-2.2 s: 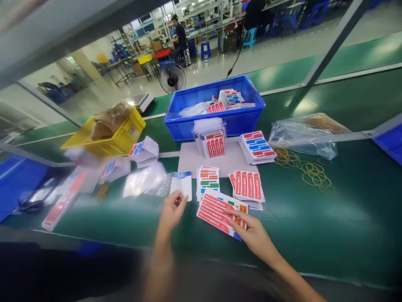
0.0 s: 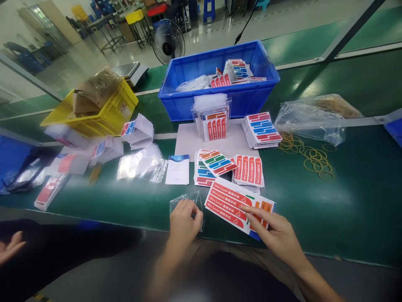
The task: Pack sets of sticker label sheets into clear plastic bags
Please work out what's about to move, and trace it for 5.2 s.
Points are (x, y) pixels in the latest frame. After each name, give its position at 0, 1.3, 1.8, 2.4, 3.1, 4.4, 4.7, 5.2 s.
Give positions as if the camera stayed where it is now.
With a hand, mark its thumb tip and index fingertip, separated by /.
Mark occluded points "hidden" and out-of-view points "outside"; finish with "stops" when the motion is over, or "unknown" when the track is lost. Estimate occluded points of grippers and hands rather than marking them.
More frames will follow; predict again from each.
set of sticker sheets with red labels on top: (237, 207) (218, 216) (216, 217) (204, 213) (211, 219) (235, 224) (228, 209) (225, 223)
clear plastic bag: (186, 208) (190, 208) (201, 213) (208, 213) (216, 220) (237, 224) (229, 207) (225, 222)
left hand: (193, 209)/(194, 218) (208, 212)/(210, 221) (212, 215)/(213, 226) (227, 225)/(228, 237) (143, 177)/(143, 181) (221, 222)/(224, 206) (207, 199)/(207, 200) (209, 211)/(209, 214)
right hand: (245, 215)/(238, 208) (234, 217)/(229, 203) (234, 220)/(231, 196) (222, 214)/(218, 205) (227, 211)/(224, 209) (233, 213)/(224, 213) (247, 215)/(240, 195) (235, 215)/(235, 217)

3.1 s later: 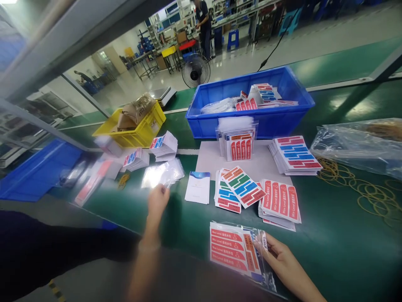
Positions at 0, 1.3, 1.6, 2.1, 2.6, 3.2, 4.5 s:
set of sticker sheets with red labels on top: (236, 250) (263, 261) (254, 241) (251, 256) (248, 263) (248, 259) (233, 147)
clear plastic bag: (242, 252) (265, 262) (255, 239) (251, 254) (248, 262) (249, 260) (234, 145)
left hand: (165, 189)/(165, 193) (247, 256)/(251, 237) (230, 225)/(230, 226) (233, 240)/(233, 243) (233, 254)/(232, 262) (242, 257)/(246, 261) (197, 188)/(186, 182)
right hand: (253, 244)/(249, 240) (263, 248)/(252, 246) (280, 254)/(271, 229) (265, 251)/(265, 253) (260, 254)/(262, 262) (250, 256)/(250, 262) (231, 166)/(229, 150)

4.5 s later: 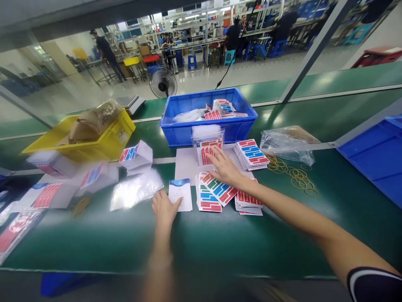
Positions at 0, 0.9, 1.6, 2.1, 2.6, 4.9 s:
white card with blue top: (180, 195) (191, 198) (181, 189) (182, 191) (218, 208) hidden
multicolored sticker sheet: (219, 188) (219, 188) (219, 181) (198, 201) (205, 207) hidden
left hand: (179, 197)/(167, 193) (185, 198)/(185, 195) (179, 190)/(180, 184) (182, 198)/(194, 192) (191, 207)/(193, 198) unknown
right hand: (209, 169)/(206, 154) (202, 200)/(204, 212) (223, 179)/(222, 178) (205, 196)/(210, 202) (210, 195)/(212, 182) unknown

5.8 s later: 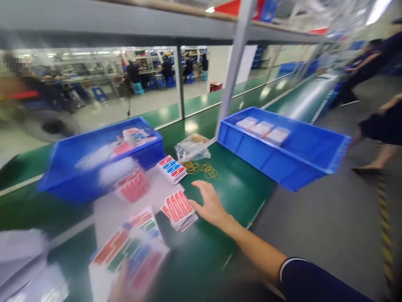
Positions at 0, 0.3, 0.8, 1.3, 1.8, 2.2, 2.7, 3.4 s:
multicolored sticker sheet: (132, 256) (135, 254) (142, 254) (146, 252) (149, 251) (148, 250) (155, 231) hidden
red sticker sheet: (178, 206) (178, 206) (178, 206) (178, 206) (177, 208) (177, 209) (167, 257) (174, 263)
left hand: (128, 254)/(129, 243) (129, 257)/(126, 245) (136, 256)/(136, 250) (140, 252)/(139, 245) (143, 250)/(142, 242) (144, 247)/(143, 240) (151, 246)/(162, 239) (173, 282)/(173, 270)
right hand: (187, 203)/(188, 187) (178, 232)/(173, 205) (182, 223)/(172, 214) (177, 212)/(170, 201) (171, 209)/(167, 197) (170, 200)/(170, 196) (155, 240)/(161, 242) (175, 266)/(170, 261)

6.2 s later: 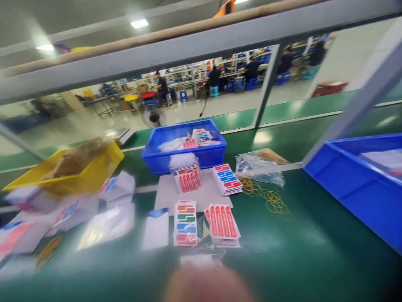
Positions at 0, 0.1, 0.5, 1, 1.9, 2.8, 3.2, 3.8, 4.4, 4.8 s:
white card with blue top: hidden hidden (197, 266) (193, 268) (205, 268) (240, 251) (237, 260) (226, 272) stops
red sticker sheet: hidden hidden hidden hidden (212, 299) (232, 267) (232, 280) outside stops
clear plastic bag: (202, 247) (201, 244) (197, 253) (195, 251) (187, 277) (173, 277) (179, 274) (175, 279) (177, 280) (176, 275)
left hand: (206, 281)/(209, 287) (207, 282)/(209, 288) (205, 290)/(206, 296) (206, 291)/(207, 292) (195, 290)/(195, 301) (190, 275)/(193, 285) (197, 276)/(201, 286) (200, 277)/(204, 286) (202, 276)/(205, 282) (203, 274)/(207, 277)
right hand: (203, 279)/(199, 277) (205, 279)/(200, 279) (206, 289)/(204, 290) (205, 286)/(206, 294) (209, 280)/(209, 294) (235, 272)/(229, 257) (234, 284)/(229, 282) outside outside outside

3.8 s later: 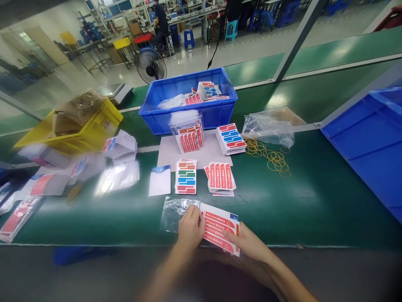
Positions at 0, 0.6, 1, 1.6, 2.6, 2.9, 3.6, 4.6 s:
white card with blue top: (221, 212) (221, 212) (221, 214) (221, 214) (206, 210) (204, 210) (208, 207) hidden
red sticker sheet: (220, 231) (220, 231) (219, 232) (218, 233) (206, 228) (205, 228) (206, 225) (205, 229)
clear plastic bag: (178, 215) (179, 215) (179, 212) (178, 213) (173, 215) (169, 210) (174, 208) (210, 231)
left hand: (198, 215)/(201, 220) (200, 214)/(202, 218) (201, 213)/(204, 215) (201, 212)/(204, 214) (193, 219)/(195, 226) (189, 219)/(190, 226) (192, 219)/(192, 225) (206, 224)/(206, 210)
right hand: (221, 231)/(218, 232) (219, 232)/(221, 233) (220, 233)/(220, 231) (220, 232)/(218, 235) (207, 224)/(204, 224) (203, 223)/(201, 220) (206, 217)/(199, 216) (215, 223)/(214, 228)

